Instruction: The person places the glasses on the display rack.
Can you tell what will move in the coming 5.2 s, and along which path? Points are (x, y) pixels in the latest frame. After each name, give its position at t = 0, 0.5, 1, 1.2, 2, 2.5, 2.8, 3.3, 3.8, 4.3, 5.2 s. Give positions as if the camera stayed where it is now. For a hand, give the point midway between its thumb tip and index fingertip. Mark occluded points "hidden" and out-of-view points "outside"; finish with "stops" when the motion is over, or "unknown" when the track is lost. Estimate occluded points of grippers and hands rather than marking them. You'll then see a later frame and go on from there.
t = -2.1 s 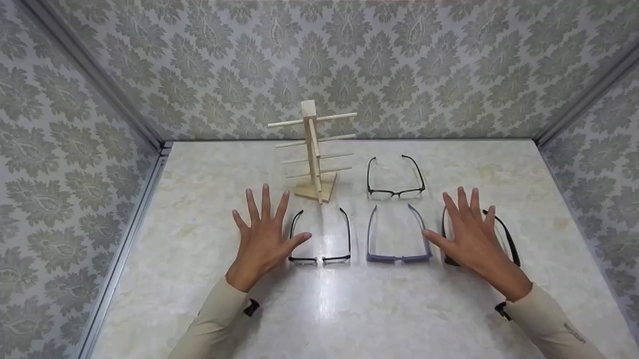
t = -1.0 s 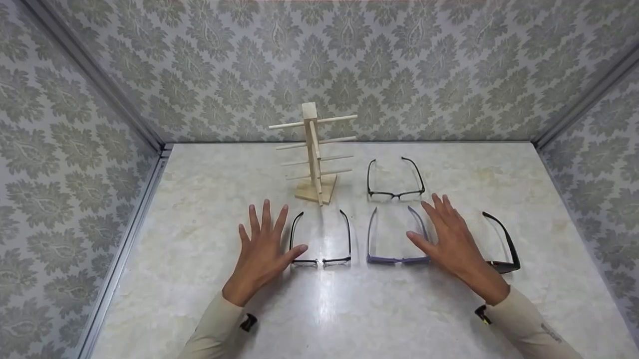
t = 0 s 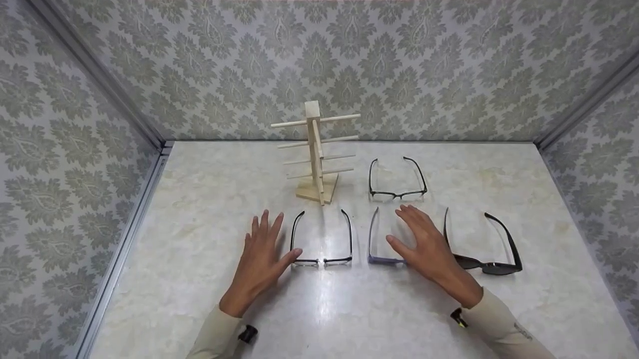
thin black eyeglasses with silver bridge: (321, 260) (321, 260) (321, 260) (321, 260) (322, 260) (321, 260) (322, 258) (325, 251) (327, 241) (328, 228) (326, 211)
left hand: (286, 230) (284, 235) (289, 241) (292, 243) (295, 246) (294, 245) (295, 244) (297, 237) (300, 228) (299, 216) (296, 199)
right hand: (386, 222) (369, 227) (351, 239) (348, 242) (339, 249) (340, 250) (342, 245) (344, 237) (348, 226) (348, 211) (345, 195)

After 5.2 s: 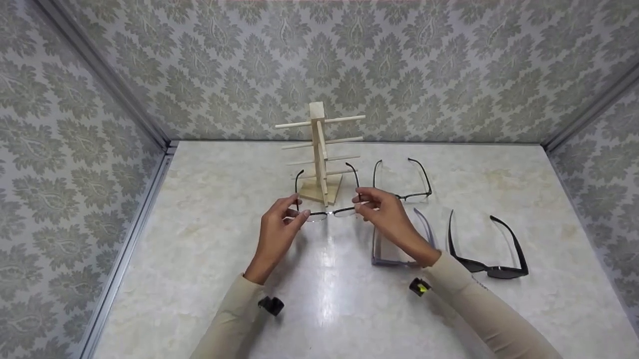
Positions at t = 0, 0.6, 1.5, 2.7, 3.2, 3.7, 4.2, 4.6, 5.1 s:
left hand: (300, 200) (297, 193) (296, 189) (294, 187) (287, 195) (294, 210) (309, 225) (321, 232) (340, 240)
right hand: (349, 197) (345, 189) (344, 184) (345, 185) (360, 192) (378, 206) (398, 219) (412, 229) (419, 240)

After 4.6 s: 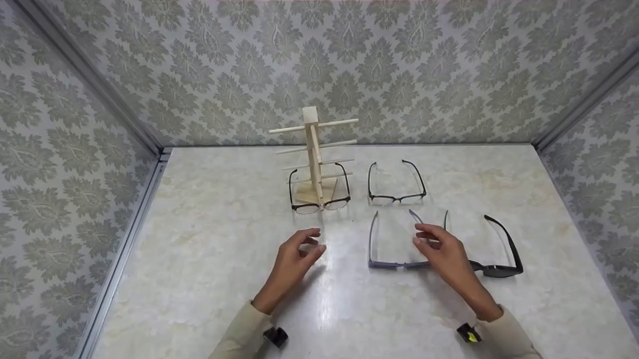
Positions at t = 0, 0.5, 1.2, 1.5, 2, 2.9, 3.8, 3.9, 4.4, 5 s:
purple sunglasses: (400, 265) (400, 265) (400, 265) (400, 265) (397, 267) (388, 264) (379, 256) (377, 255) (369, 253) (357, 250)
left hand: (318, 236) (337, 244) (361, 250) (367, 248) (367, 250) (359, 248) (348, 240) (347, 239) (339, 237) (327, 235)
right hand: (408, 230) (415, 241) (410, 249) (409, 249) (409, 252) (407, 250) (397, 240) (396, 239) (388, 236) (377, 231)

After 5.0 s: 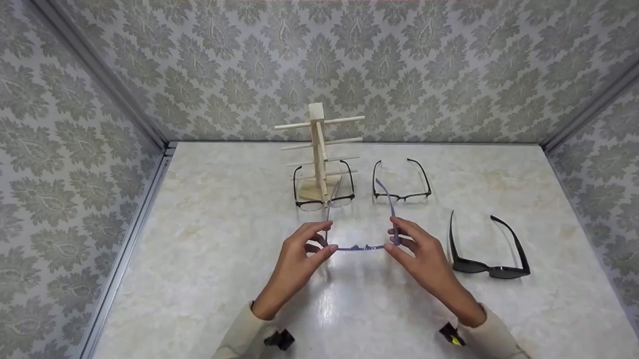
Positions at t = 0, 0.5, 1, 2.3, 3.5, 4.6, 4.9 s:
purple sunglasses: (360, 248) (352, 246) (343, 240) (333, 216) (326, 196) (323, 183) (324, 184)
left hand: (331, 232) (320, 231) (309, 226) (299, 202) (292, 180) (290, 170) (290, 171)
right hand: (381, 229) (372, 227) (364, 220) (354, 195) (347, 176) (342, 164) (342, 166)

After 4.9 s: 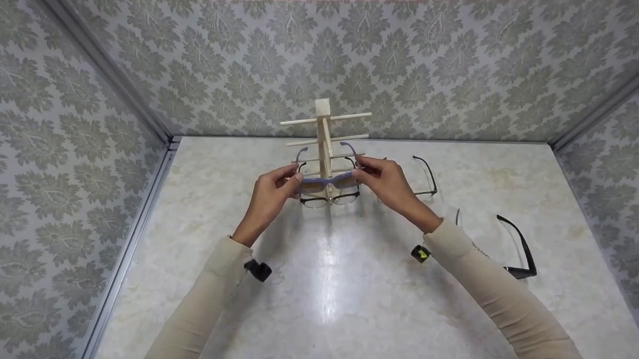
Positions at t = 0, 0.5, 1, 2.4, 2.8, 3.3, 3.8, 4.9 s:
left hand: (295, 168) (295, 169) (295, 170) (283, 173) (286, 195) (308, 214) (331, 225) (370, 232)
right hand: (348, 163) (348, 164) (348, 166) (367, 168) (387, 180) (415, 194) (440, 206) (492, 225)

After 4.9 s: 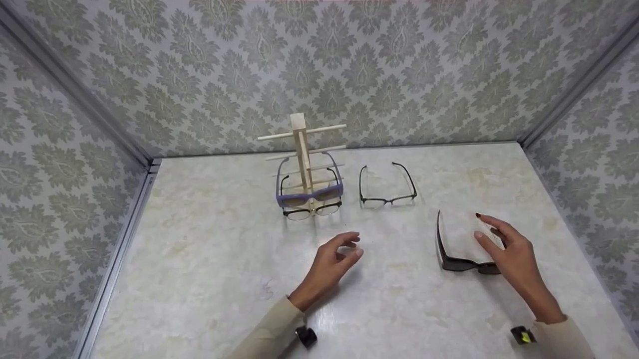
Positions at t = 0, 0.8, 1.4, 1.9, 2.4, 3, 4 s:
black sunglasses: (477, 265) (477, 265) (473, 263) (474, 262) (469, 262) (451, 260) (420, 254)
left hand: (355, 240) (394, 243) (422, 249) (438, 252) (435, 250) (417, 246) (389, 239)
right hand: (470, 223) (489, 240) (492, 250) (492, 250) (489, 250) (472, 247) (443, 240)

